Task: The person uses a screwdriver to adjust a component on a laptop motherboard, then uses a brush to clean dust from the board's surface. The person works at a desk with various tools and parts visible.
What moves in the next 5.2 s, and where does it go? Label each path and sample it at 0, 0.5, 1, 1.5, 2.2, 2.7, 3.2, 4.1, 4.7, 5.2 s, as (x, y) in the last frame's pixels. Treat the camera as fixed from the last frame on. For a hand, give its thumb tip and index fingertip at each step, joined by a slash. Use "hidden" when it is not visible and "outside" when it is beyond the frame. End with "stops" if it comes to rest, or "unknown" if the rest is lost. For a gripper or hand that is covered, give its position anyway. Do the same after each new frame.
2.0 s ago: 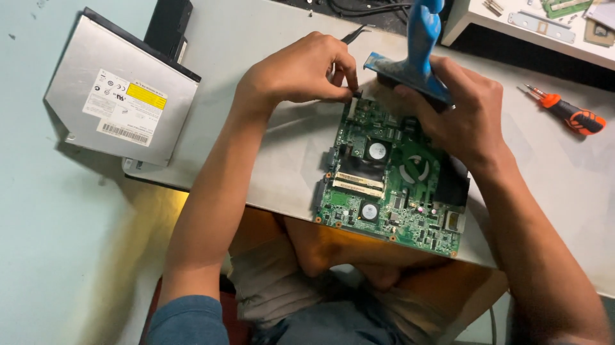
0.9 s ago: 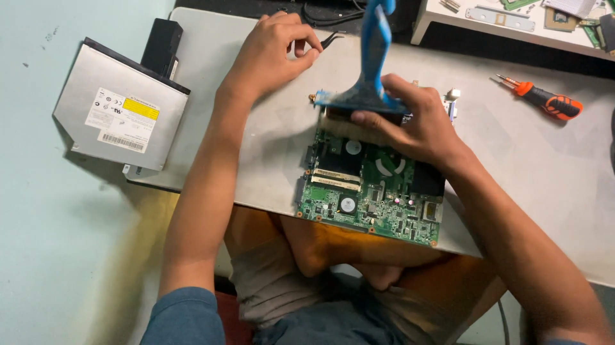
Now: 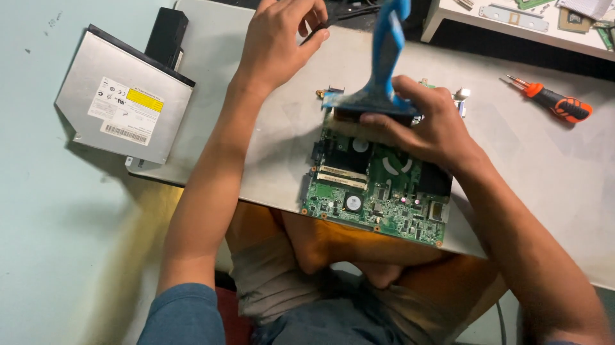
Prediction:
blue-handled brush: (379, 88) (388, 74) (409, 62) (418, 54) (383, 91) (388, 71) (382, 82) (444, 55) (440, 63) (424, 75)
black curved tweezers: (318, 29) (311, 14) (316, 37) (316, 38) (315, 40) (324, 54) (342, 56) (342, 56) (327, 55) (331, 55)
left hand: (326, 32)/(319, 24) (317, 15)/(306, 24) (324, 40)/(327, 27) (302, 20)/(303, 31) (325, 37)/(331, 29) (332, 54)/(338, 49) (326, 95)/(324, 86) (347, 92)/(339, 87) (333, 61)/(342, 52) (339, 60)/(343, 54)
right hand: (366, 122)/(370, 98) (374, 104)/(380, 78) (393, 81)/(416, 64) (398, 75)/(429, 65) (370, 120)/(375, 99) (376, 88)/(394, 65) (365, 110)/(379, 87) (422, 76)/(436, 52) (415, 74)/(456, 71) (393, 90)/(424, 81)

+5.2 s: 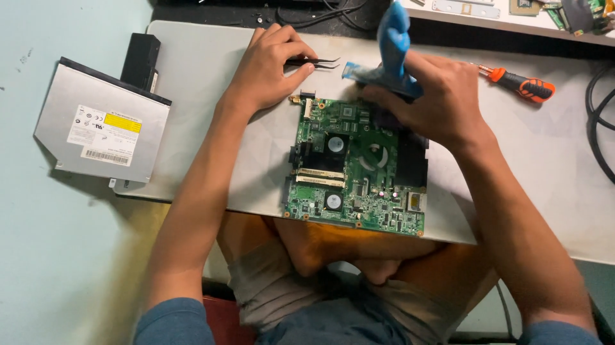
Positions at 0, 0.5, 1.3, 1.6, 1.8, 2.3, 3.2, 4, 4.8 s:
blue-handled brush: (391, 73) (371, 88) (378, 92) (361, 95) (352, 86) (357, 88) (350, 104) (335, 101) (351, 71)
black curved tweezers: (302, 62) (329, 66) (330, 69) (324, 73) (322, 71) (306, 68) (314, 65) (310, 61) (309, 61)
left hand: (312, 66)/(315, 60) (339, 79)/(343, 61) (341, 82)/(339, 71) (338, 76)/(339, 76) (337, 87)/(338, 75) (327, 68)/(326, 66) (331, 71)/(321, 64) (325, 64)/(321, 59) (318, 80)/(322, 59)
right hand: (364, 90)/(392, 78) (348, 115)/(353, 90) (353, 116)/(366, 94) (336, 116)/(349, 92) (332, 102)/(357, 88) (334, 107)/(353, 91) (328, 127)/(336, 103) (319, 126)/(334, 111) (334, 85)/(343, 72)

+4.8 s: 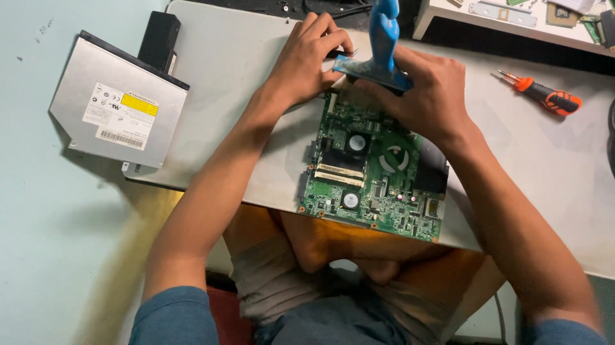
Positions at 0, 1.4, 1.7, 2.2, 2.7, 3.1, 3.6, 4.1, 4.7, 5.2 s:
blue-handled brush: (381, 67) (378, 67) (378, 73) (374, 70) (367, 86) (369, 88) (371, 75) (358, 107) (412, 137) (432, 135)
black curved tweezers: (334, 54) (332, 53) (332, 52) (331, 53) (332, 54) (331, 55) (331, 55) (336, 56) (347, 57) (325, 47)
left hand: (339, 74)/(347, 52) (333, 69)/(344, 50) (348, 56)/(341, 51) (321, 62)/(338, 54) (347, 56)/(341, 54) (347, 60)/(342, 55) (342, 67)/(341, 55) (354, 56)/(348, 55) (363, 58)/(359, 52) (392, 91)/(390, 83)
right hand: (361, 80)/(372, 67) (359, 83)/(373, 61) (356, 103)/(361, 81) (357, 89)/(368, 71) (342, 110)/(359, 92) (348, 115)/(352, 91) (343, 93)/(379, 90) (340, 132)/(347, 111) (380, 158)/(382, 144) (397, 156)/(402, 139)

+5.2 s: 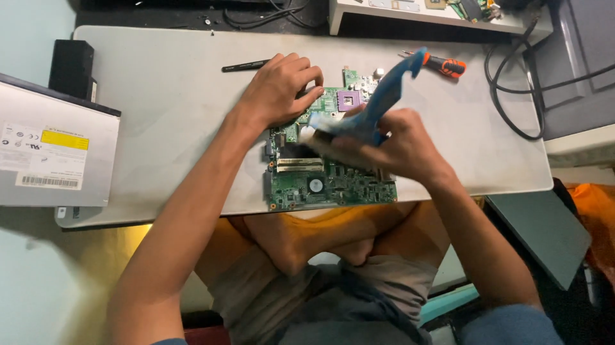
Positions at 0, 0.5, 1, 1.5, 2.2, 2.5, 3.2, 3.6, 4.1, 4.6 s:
blue-handled brush: (363, 123) (414, 81) (376, 80) (364, 126) (381, 111) (344, 152) (395, 143) (413, 150) (394, 140) (314, 129)
left hand: (320, 93)/(316, 87) (322, 91)/(318, 84) (321, 86)/(316, 79) (319, 88)/(315, 83) (315, 87)/(311, 83) (314, 86)/(308, 84) (314, 86)/(309, 84) (315, 85)/(310, 81) (311, 83)/(307, 81) (308, 65)/(305, 71)
right hand: (340, 147)/(340, 132) (387, 93)/(400, 82) (347, 93)/(367, 77) (343, 146)/(350, 125) (363, 135)/(376, 122) (334, 169)/(335, 143) (375, 167)/(383, 135) (394, 170)/(404, 140) (373, 157)/(383, 132) (311, 156)/(300, 134)

